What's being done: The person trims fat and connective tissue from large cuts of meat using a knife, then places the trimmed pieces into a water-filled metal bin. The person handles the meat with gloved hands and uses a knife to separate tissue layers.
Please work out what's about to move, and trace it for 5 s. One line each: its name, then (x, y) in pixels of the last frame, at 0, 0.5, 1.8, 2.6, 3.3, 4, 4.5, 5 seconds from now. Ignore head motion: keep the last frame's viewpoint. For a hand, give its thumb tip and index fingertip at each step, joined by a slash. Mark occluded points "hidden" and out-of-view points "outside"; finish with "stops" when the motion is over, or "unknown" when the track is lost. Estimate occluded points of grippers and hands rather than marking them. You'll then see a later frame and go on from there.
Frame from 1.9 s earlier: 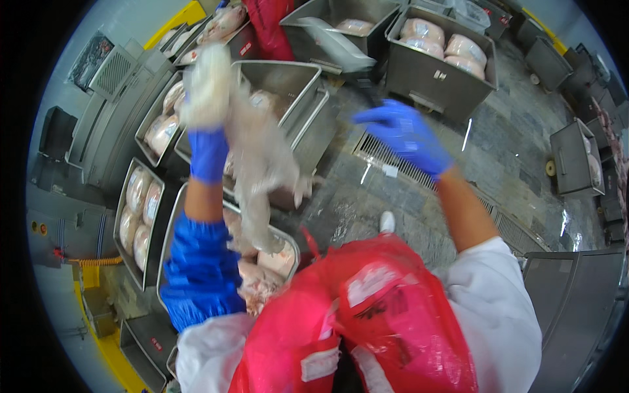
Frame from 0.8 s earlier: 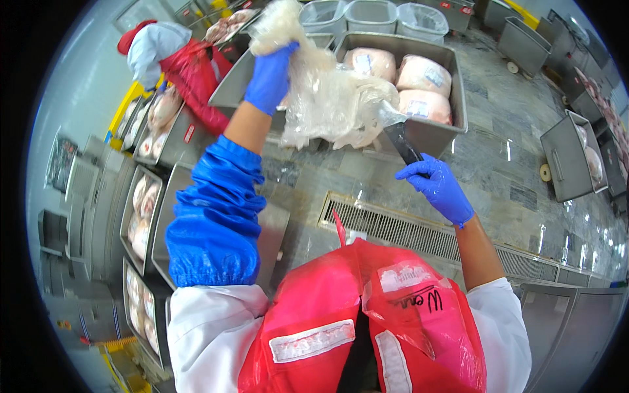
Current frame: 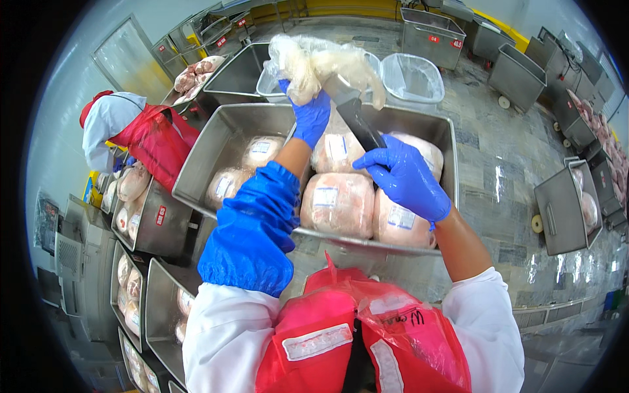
black-handled knife: (349, 109) (349, 48) outside outside outside outside stops
crumpled clear plastic wrap: (319, 69) (344, 52) hidden hidden hidden hidden hidden hidden
left hand: (325, 81)/(300, 66) (331, 60)/(325, 50) outside outside outside outside outside outside
right hand: (374, 168)/(365, 166) (357, 73)/(354, 73) outside outside outside outside outside outside

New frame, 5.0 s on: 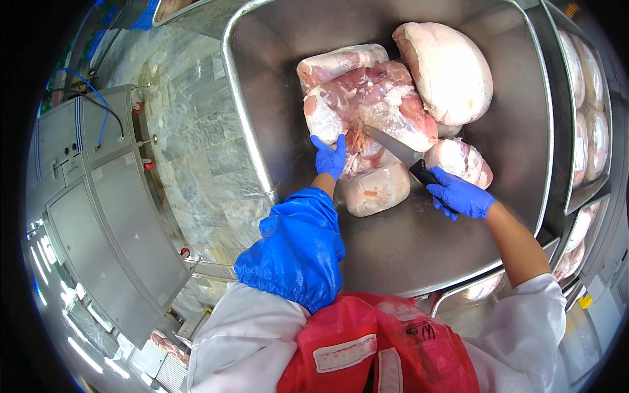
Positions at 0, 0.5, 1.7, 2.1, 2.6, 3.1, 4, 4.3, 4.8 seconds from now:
black-handled knife: (405, 153) (403, 146) (384, 148) (391, 149) (383, 151) (387, 144) (383, 141) (382, 152) (383, 150)
left hand: (342, 136)/(309, 136) (344, 135)/(310, 138) (342, 135)/(309, 139) (341, 138)/(309, 142) (340, 138)/(309, 141) (340, 144)/(312, 150) stops
right hand: (431, 190)/(427, 183) (426, 183)/(424, 177) (408, 187)/(413, 178) (408, 186)/(414, 183) (413, 195)/(411, 165) (420, 181)/(407, 154) (434, 170)/(411, 143) (421, 196)/(408, 164) (416, 194)/(406, 161)

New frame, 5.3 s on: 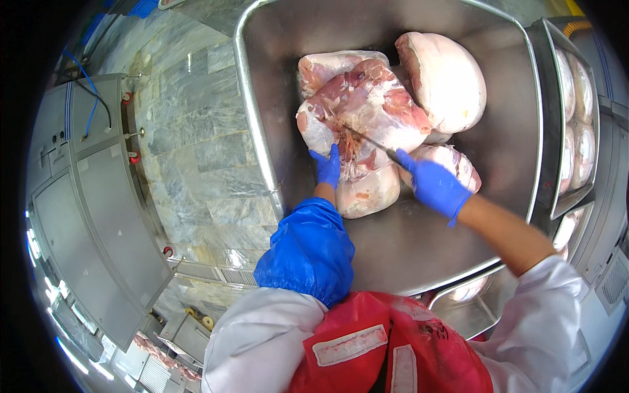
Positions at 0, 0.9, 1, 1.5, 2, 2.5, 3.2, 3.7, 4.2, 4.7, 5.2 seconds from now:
black-handled knife: (378, 145) (377, 152) (384, 150) (390, 138) (373, 160) (391, 150) (375, 160) (373, 161) (375, 126) (383, 139) (368, 156)
right hand: (421, 179)/(401, 152) (406, 197)/(401, 164) (416, 187)/(405, 157) (430, 161)/(407, 137) (402, 207)/(395, 173) (414, 182)/(404, 157) (400, 204)/(393, 171) (406, 198)/(392, 170) (414, 144)/(393, 133) (423, 160)/(398, 137) (393, 208)/(385, 174)

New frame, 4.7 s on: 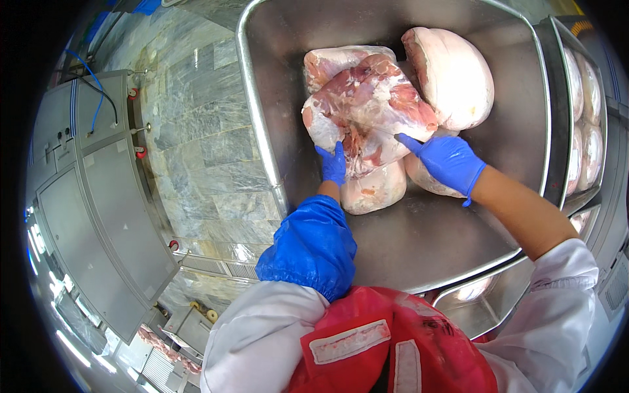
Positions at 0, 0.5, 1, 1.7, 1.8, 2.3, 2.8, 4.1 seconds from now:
black-handled knife: (387, 135) (372, 152) (389, 143) (379, 151) (384, 150) (372, 147) (375, 146) (376, 156)
right hand: (428, 157)/(402, 133) (398, 205)/(390, 171) (411, 174)/(401, 146) (395, 194)/(397, 166) (408, 191)/(402, 160) (410, 185)/(391, 156) (406, 187)/(391, 155) (395, 204)/(396, 172)

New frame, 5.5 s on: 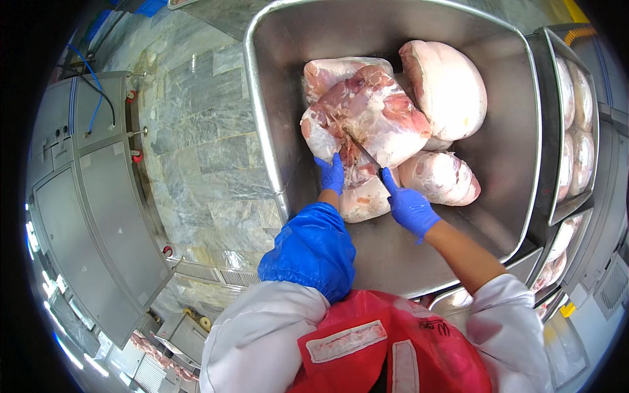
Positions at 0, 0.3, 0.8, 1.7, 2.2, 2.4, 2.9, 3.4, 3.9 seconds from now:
black-handled knife: (370, 157) (373, 155) (368, 158) (372, 162) (389, 144) (374, 152) (372, 166) (384, 145) (369, 162)
right hand: (395, 204)/(387, 172) (396, 197)/(388, 164) (391, 204)/(385, 169) (388, 202)/(389, 168) (407, 173)/(400, 154) (389, 186)/(387, 163) (385, 207)/(390, 176) (402, 174)/(392, 148) (383, 203)/(387, 171)

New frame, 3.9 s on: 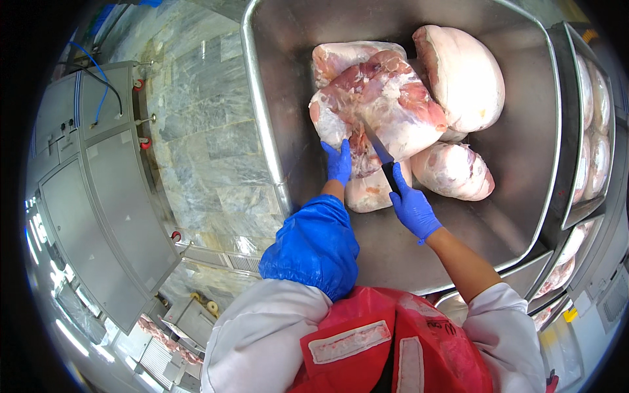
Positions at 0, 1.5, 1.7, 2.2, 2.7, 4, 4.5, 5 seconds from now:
black-handled knife: (381, 152) (388, 161) (389, 162) (392, 143) (379, 149) (438, 188) (379, 337) (282, 339)
left hand: (344, 139)/(319, 141) (353, 111)/(350, 102) (346, 105)/(344, 97) (332, 134)/(332, 130) (329, 138)/(331, 133) (357, 125)/(359, 123) (391, 211)/(394, 210) (351, 384)/(356, 383)
right hand: (395, 196)/(400, 163) (402, 210)/(410, 179) (402, 210)/(410, 178) (410, 180)/(411, 145) (395, 196)/(399, 164) (423, 244)/(447, 219) (341, 342)/(362, 341) (261, 333)/(270, 338)

